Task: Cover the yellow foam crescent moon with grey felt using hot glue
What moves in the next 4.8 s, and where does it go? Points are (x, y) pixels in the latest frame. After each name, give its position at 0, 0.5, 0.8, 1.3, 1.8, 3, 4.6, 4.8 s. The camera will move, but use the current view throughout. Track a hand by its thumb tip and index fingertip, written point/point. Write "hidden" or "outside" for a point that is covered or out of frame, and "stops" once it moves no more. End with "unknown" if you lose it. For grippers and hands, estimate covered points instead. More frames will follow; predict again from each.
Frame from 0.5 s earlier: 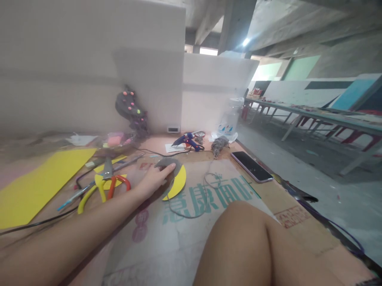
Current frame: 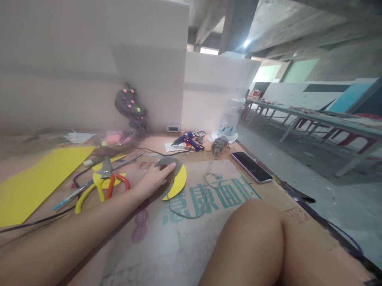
blue hot glue gun: (188, 140) (188, 140) (188, 140) (192, 138) (205, 157) (198, 172) stops
left hand: (178, 165)/(171, 176) (175, 162)/(175, 168) stops

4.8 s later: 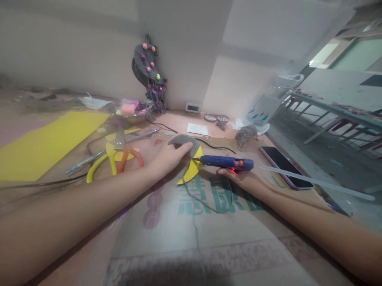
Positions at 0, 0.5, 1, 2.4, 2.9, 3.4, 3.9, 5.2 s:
blue hot glue gun: (227, 163) (229, 161) (230, 159) (232, 154) (231, 128) (211, 120) stops
grey yarn strand: (217, 212) (217, 212) (217, 212) (217, 212) (217, 212) (217, 212) (217, 212) (223, 154)
right hand: (217, 169)/(223, 170) (218, 167)/(223, 167) (219, 164)/(223, 165) (222, 157)/(224, 158) (225, 134)/(226, 136) (209, 125)/(212, 128) (218, 142)/(216, 139) (236, 134)/(230, 137)

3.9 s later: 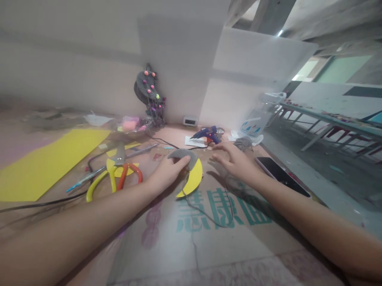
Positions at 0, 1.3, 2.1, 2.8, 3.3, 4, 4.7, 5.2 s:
yellow foam crescent moon partly covered in grey: hidden (194, 166) (195, 167) (195, 168) (195, 167) (195, 167) (198, 173) (198, 173)
grey yarn strand: (220, 225) (220, 166) (210, 167) (210, 169) (208, 172) (205, 172) (208, 168) (207, 172)
right hand: (214, 155)/(212, 151) (231, 147)/(225, 149) (217, 166)/(215, 166) (216, 161)/(212, 163) (207, 167)/(212, 171) (206, 171)/(207, 172) (209, 164)/(211, 168) (209, 168)/(210, 171)

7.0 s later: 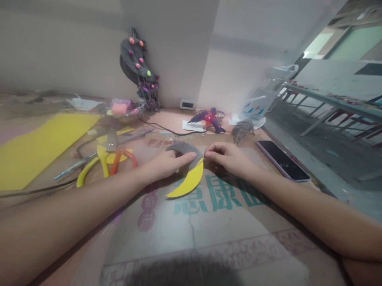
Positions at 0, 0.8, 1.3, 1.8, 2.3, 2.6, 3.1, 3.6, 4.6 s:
yellow foam crescent moon partly covered in grey: (196, 167) (197, 168) (198, 170) (197, 159) (197, 156) (198, 156) (198, 157) stops
grey yarn strand: (204, 158) (205, 159) (205, 160) (215, 149) (206, 149) stops
left hand: (197, 154)/(184, 169) (198, 160)/(186, 172) (197, 163)/(184, 176) (195, 147)/(188, 161) (194, 145)/(191, 156) (194, 146)/(192, 157) (194, 147)/(192, 156) (195, 147)/(189, 160) (197, 149)/(190, 161)
right hand: (204, 154)/(206, 158) (205, 155)/(205, 159) (204, 155)/(204, 159) (228, 131)/(226, 138) (210, 152)/(207, 152) (209, 152)/(205, 151) (212, 150)/(210, 151) (215, 143)/(212, 155) (206, 154)/(203, 151)

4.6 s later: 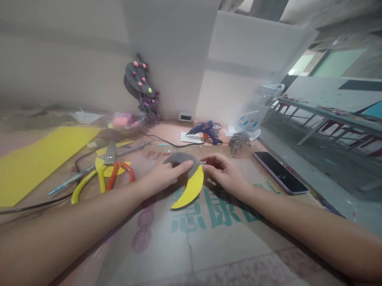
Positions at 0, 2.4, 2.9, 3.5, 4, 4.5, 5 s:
yellow foam crescent moon partly covered in grey: (196, 172) (193, 166) stops
blue hot glue gun: (205, 130) (204, 129) (213, 128) (231, 158) (229, 162) (227, 162) (230, 157)
left hand: (194, 162)/(188, 174) (189, 157)/(190, 160) (188, 158)/(191, 161) (188, 158)/(187, 165) (186, 156)/(186, 161) (187, 156)/(187, 161) (188, 157)/(189, 162)
right hand: (203, 167)/(201, 163) (209, 137)/(209, 130) (209, 135)/(209, 135) (224, 164)/(225, 170) (221, 167)/(224, 171) (220, 168)/(222, 167) (223, 162)/(224, 168)

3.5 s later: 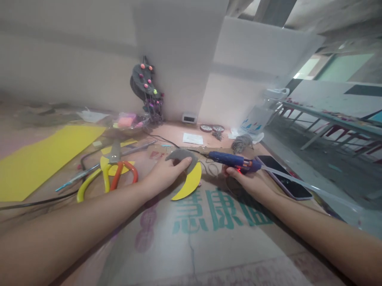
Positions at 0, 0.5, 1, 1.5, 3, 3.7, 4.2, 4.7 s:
yellow foam crescent moon partly covered in grey: (195, 168) (193, 167) (193, 168) (194, 167) hidden (198, 177) (198, 178) (198, 174)
blue hot glue gun: (234, 161) (232, 165) (231, 165) (233, 160) (210, 135) stops
right hand: (227, 167)/(227, 173) (224, 170)/(226, 173) (223, 170)/(224, 170) (226, 164)/(227, 171) (207, 166)/(203, 155) (206, 169)/(207, 172) (206, 169)/(207, 172) (216, 156)/(211, 154)

